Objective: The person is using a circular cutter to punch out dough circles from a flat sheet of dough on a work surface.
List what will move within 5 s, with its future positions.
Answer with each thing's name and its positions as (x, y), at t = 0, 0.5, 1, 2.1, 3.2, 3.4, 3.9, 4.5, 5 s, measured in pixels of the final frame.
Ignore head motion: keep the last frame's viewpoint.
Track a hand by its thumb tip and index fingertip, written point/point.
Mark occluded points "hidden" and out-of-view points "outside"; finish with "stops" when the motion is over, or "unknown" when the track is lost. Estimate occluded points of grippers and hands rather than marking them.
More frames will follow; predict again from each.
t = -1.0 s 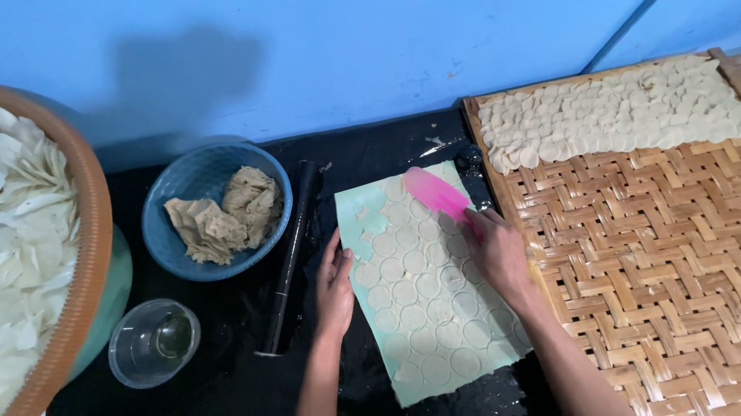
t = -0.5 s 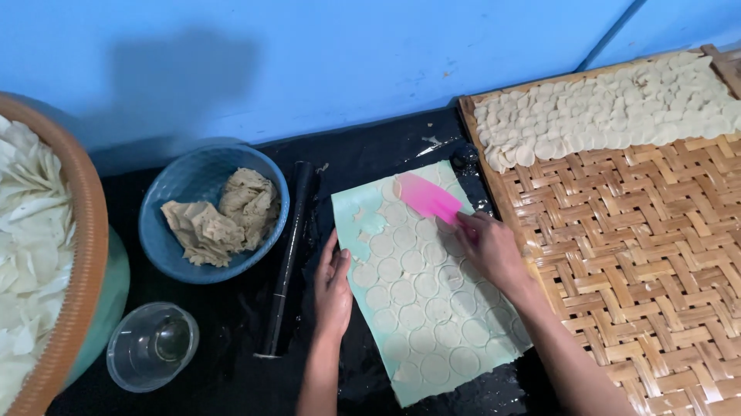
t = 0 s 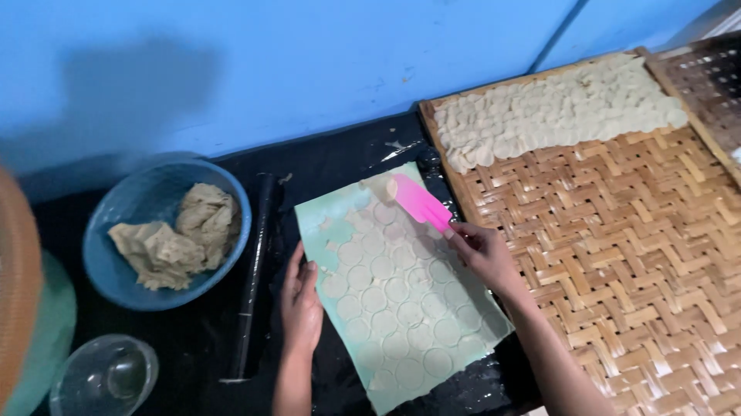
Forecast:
pink plastic spatula: (424, 206) (507, 188) (506, 192) (408, 227) (394, 233) (376, 251) (382, 243) (510, 189) (516, 186)
small dough circle: (394, 187) (475, 166) (464, 174) stops
small dough circle: (364, 221) (364, 221) (364, 221) (364, 221) (360, 222) (339, 249) (346, 240) (485, 160) (477, 166)
left hand: (313, 265)/(310, 241) (314, 264)/(311, 241) (315, 263)/(311, 241) (313, 264)/(307, 242) (315, 265)/(301, 238) (327, 268)/(304, 235) (327, 266)/(332, 261) (323, 257)/(331, 245) (332, 259)/(332, 253)
right hand: (448, 235)/(444, 232) (523, 216)/(531, 213) (519, 220)/(528, 213) (430, 255)/(432, 243) (427, 259)/(422, 253) (413, 268)/(407, 263) (415, 269)/(410, 267) (522, 222)/(528, 215) (524, 212)/(533, 207)

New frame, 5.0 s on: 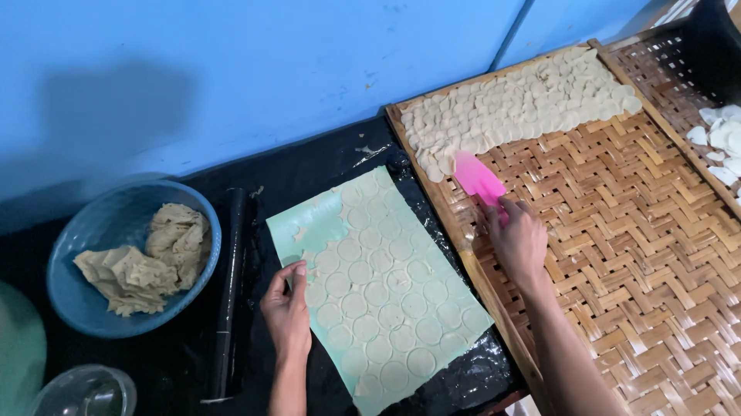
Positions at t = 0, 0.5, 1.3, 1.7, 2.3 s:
pink plastic spatula: (482, 181) (425, 203) (393, 222) stops
left hand: (303, 270)/(304, 264) (286, 271)/(263, 249) (289, 271)/(270, 253) stops
right hand: (491, 207)/(500, 201) (455, 233)/(459, 215) (418, 253)/(420, 239) (418, 250)/(420, 235) (418, 245)/(419, 230)

